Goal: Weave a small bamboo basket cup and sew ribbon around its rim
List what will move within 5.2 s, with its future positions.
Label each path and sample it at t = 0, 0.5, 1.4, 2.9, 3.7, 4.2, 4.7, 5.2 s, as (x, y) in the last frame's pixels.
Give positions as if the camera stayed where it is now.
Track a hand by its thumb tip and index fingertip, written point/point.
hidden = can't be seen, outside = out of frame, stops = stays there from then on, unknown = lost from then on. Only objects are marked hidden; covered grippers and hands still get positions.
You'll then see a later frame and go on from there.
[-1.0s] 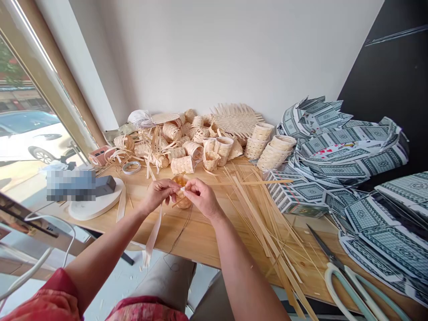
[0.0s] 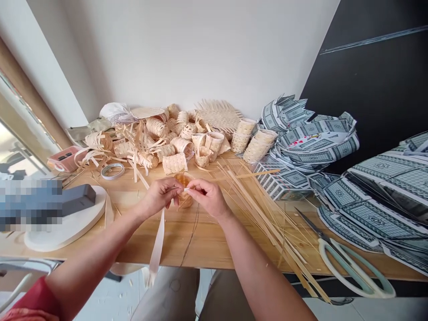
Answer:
small woven bamboo cup: (184, 194) (185, 193) (192, 213) (185, 226) (185, 220) (184, 224) (184, 227) (183, 223)
cream ribbon: (158, 239) (159, 238) (151, 273) (152, 273) (150, 280) outside outside (94, 313)
needle with dark thread: (194, 227) (194, 227) (200, 251) (190, 254) (200, 261) (195, 243) (196, 246) (201, 251)
left hand: (185, 191)/(184, 193) (189, 192)/(184, 193) (193, 203)/(189, 203) (190, 224)/(187, 222) (186, 221)/(184, 220) (186, 235)/(184, 235) (186, 240)/(187, 241) (187, 245)/(194, 245)
right hand: (187, 191)/(187, 192) (188, 191)/(189, 194) (198, 199)/(195, 195) (196, 219)/(194, 228) (226, 230)/(211, 206) (208, 258)/(190, 246) (209, 260)/(190, 250) (212, 264)/(198, 265)

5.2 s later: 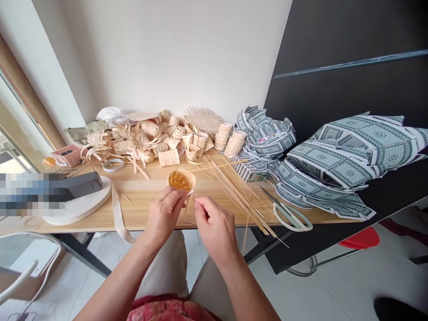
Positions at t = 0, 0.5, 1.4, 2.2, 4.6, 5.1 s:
small woven bamboo cup: (181, 183) (185, 186) (188, 194) (185, 189) (190, 200) (190, 205)
cream ribbon: (126, 235) (126, 236) (153, 247) (153, 249) (140, 255) (144, 268)
needle with dark thread: (193, 198) (195, 203) (193, 216) (194, 214) (287, 223) (201, 225)
left hand: (184, 195)/(189, 196) (185, 202)/(193, 201) (192, 202)/(189, 203) (185, 207)/(193, 205) (184, 215)/(189, 220) (179, 226)/(188, 229)
right hand: (201, 202)/(192, 208) (200, 206)/(196, 210) (202, 200)/(196, 195) (200, 200)/(202, 210) (409, 210)/(408, 212) (217, 214)/(205, 227)

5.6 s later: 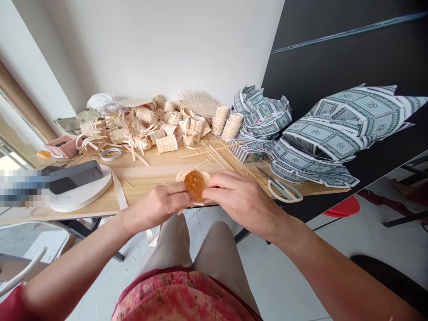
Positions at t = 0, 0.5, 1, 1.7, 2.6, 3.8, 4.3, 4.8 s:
small woven bamboo cup: (193, 184) (199, 190) (199, 190) (197, 187) (192, 172) (149, 157) (134, 153) (181, 165)
cream ribbon: (153, 237) (151, 234) (147, 238) (144, 236) (150, 233) (151, 208) (141, 208) (156, 208)
needle with dark thread: (200, 200) (203, 202) (202, 201) (201, 197) (165, 206) hidden hidden (219, 182)
left hand: (187, 200)/(196, 206) (195, 204)/(201, 211) (196, 200)/(201, 210) (193, 197)/(198, 204) (186, 181)/(189, 186) (150, 162)/(156, 159) (138, 158)/(143, 156) (172, 165)/(167, 167)
right hand: (208, 192)/(204, 201) (205, 193)/(203, 201) (202, 192)/(204, 202) (198, 189)/(203, 197) (174, 208)/(180, 215) unknown

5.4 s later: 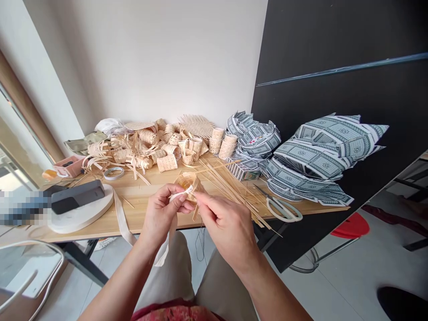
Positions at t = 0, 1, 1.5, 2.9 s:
cream ribbon: (165, 248) (161, 253) (131, 236) (157, 258)
needle with dark thread: (199, 241) (194, 195) (200, 207) (196, 234)
left hand: (191, 194)/(185, 194) (189, 194)/(186, 195) (188, 201)/(195, 201) (191, 216)/(200, 214)
right hand: (203, 198)/(191, 203) (205, 199)/(191, 200) (209, 204)/(204, 214) (203, 203)/(203, 213)

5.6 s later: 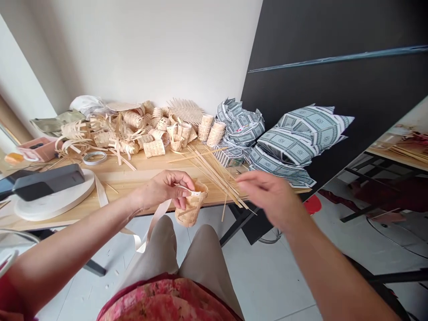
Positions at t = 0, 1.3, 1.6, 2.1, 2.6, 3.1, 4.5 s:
small woven bamboo cup: (191, 205) (199, 220) (198, 214) (196, 210) (195, 205) (195, 213) (190, 207)
cream ribbon: (158, 216) (147, 226) (147, 223) (147, 222) (155, 225) (159, 232) (148, 219)
needle with dark thread: (224, 185) (201, 255) (199, 251) (197, 246) (198, 248) (198, 249) hidden
left hand: (198, 195)/(193, 192) (196, 199)/(191, 195) (196, 198)/(191, 195) (193, 199)/(193, 196) (185, 192)/(189, 197) (184, 202)/(188, 203) (190, 192)/(184, 200)
right hand: (239, 183)/(238, 183) (206, 202)/(210, 211) (206, 199)/(210, 207) (203, 198)/(209, 206) (202, 196)/(206, 206) (201, 197)/(205, 204) (197, 196)/(202, 205)

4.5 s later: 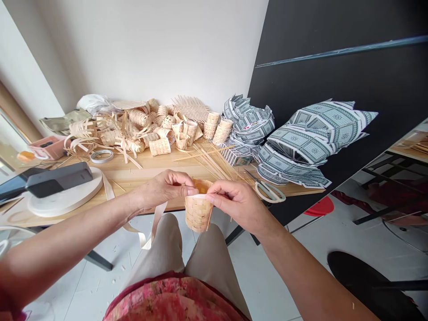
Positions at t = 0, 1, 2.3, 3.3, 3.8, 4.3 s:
small woven bamboo cup: (199, 207) (185, 185) (185, 186) (188, 182) (189, 184) (192, 189)
cream ribbon: (157, 218) (163, 209) (162, 210) (154, 229) stops
needle with dark thread: hidden (189, 199) (188, 199) (201, 199) (198, 199) (199, 203)
left hand: (200, 192)/(193, 199) (185, 183)/(183, 189) (188, 185)/(187, 189) (182, 202)/(188, 201) (186, 203)/(191, 203) (190, 206)/(195, 207)
right hand: (207, 196)/(212, 205) (188, 185)/(192, 193) (189, 187)/(193, 193) (216, 189)/(206, 200) (207, 192)/(205, 202) (205, 194)/(205, 206)

